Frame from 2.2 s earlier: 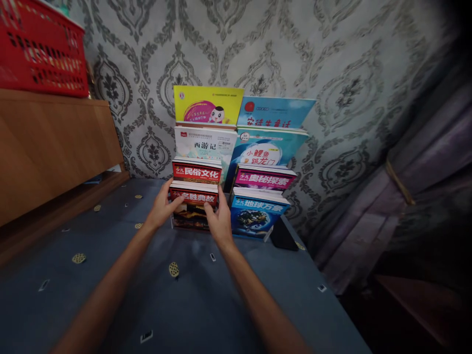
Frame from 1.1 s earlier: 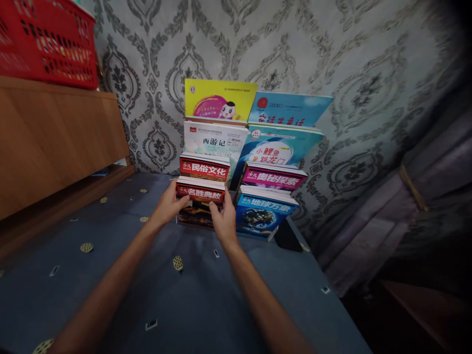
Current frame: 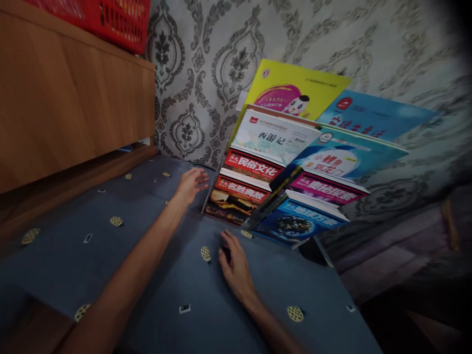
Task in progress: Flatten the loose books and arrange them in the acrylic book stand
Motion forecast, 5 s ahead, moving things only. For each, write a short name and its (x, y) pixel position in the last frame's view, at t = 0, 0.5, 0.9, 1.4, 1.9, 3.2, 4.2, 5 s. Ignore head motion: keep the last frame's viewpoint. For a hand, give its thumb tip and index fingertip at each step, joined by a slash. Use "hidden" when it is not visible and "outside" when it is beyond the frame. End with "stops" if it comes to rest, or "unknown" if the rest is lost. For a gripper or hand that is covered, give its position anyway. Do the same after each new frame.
black smartphone: (313, 253) (313, 253) (313, 253) (313, 253) (313, 253) (313, 253) (313, 253) (316, 242)
left hand: (203, 171)/(203, 170) (205, 182)/(217, 178) (206, 182)/(215, 180) (218, 174)/(219, 168) (223, 180)/(225, 171) (226, 187)/(226, 174) (208, 187)/(207, 174) (261, 283)/(273, 287)
right hand: (221, 250)/(218, 233) (222, 247)/(219, 235) (225, 249)/(221, 236) (228, 250)/(223, 236) (258, 229)/(266, 209) (255, 197)/(267, 183) (286, 270)/(273, 259) (309, 251)/(330, 247)

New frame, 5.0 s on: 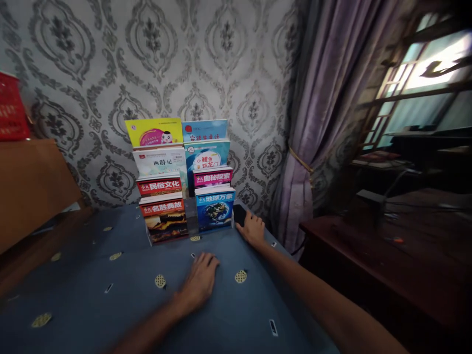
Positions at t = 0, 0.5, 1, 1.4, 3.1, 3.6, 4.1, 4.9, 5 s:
black smartphone: (240, 214) (248, 237) (238, 262) (220, 269) (223, 298) (225, 299) (229, 298) (234, 287) (238, 281)
left hand: (210, 272)/(220, 269) (215, 272)/(223, 271) (222, 253)/(233, 258) (199, 250)/(217, 247) (209, 269)/(216, 277) (165, 236)/(162, 223) (177, 199)/(175, 186) (188, 171)/(188, 162) (188, 171)/(187, 161)
right hand: (239, 224)/(248, 213) (250, 248)/(258, 233) (250, 274)/(252, 258) (224, 293)/(230, 260) (227, 282)/(218, 292) (231, 281)/(215, 288) (235, 278)/(217, 286) (239, 269)/(223, 280) (242, 264)/(230, 271)

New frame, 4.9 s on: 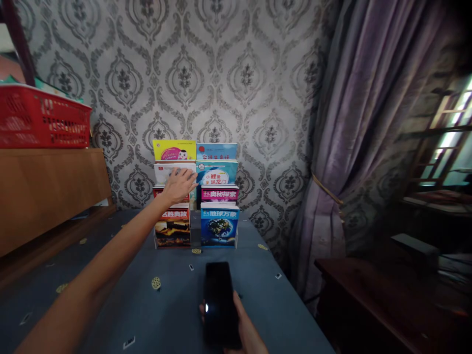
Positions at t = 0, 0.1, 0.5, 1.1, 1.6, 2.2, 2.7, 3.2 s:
black smartphone: (221, 303) (227, 299) (247, 292) stops
left hand: (196, 184)/(198, 176) (196, 184)/(197, 175) (193, 183)/(194, 176) (190, 182)/(190, 176) (188, 181)/(191, 174) (188, 180)/(192, 173) (188, 180)/(192, 174) (191, 172)/(194, 172)
right hand: (228, 286)/(212, 294) (233, 282)/(221, 288) (249, 277)/(251, 281) (227, 222)/(221, 219) (209, 169)/(203, 163) (207, 168)/(201, 164) (201, 162)/(199, 163) (201, 163)/(199, 164)

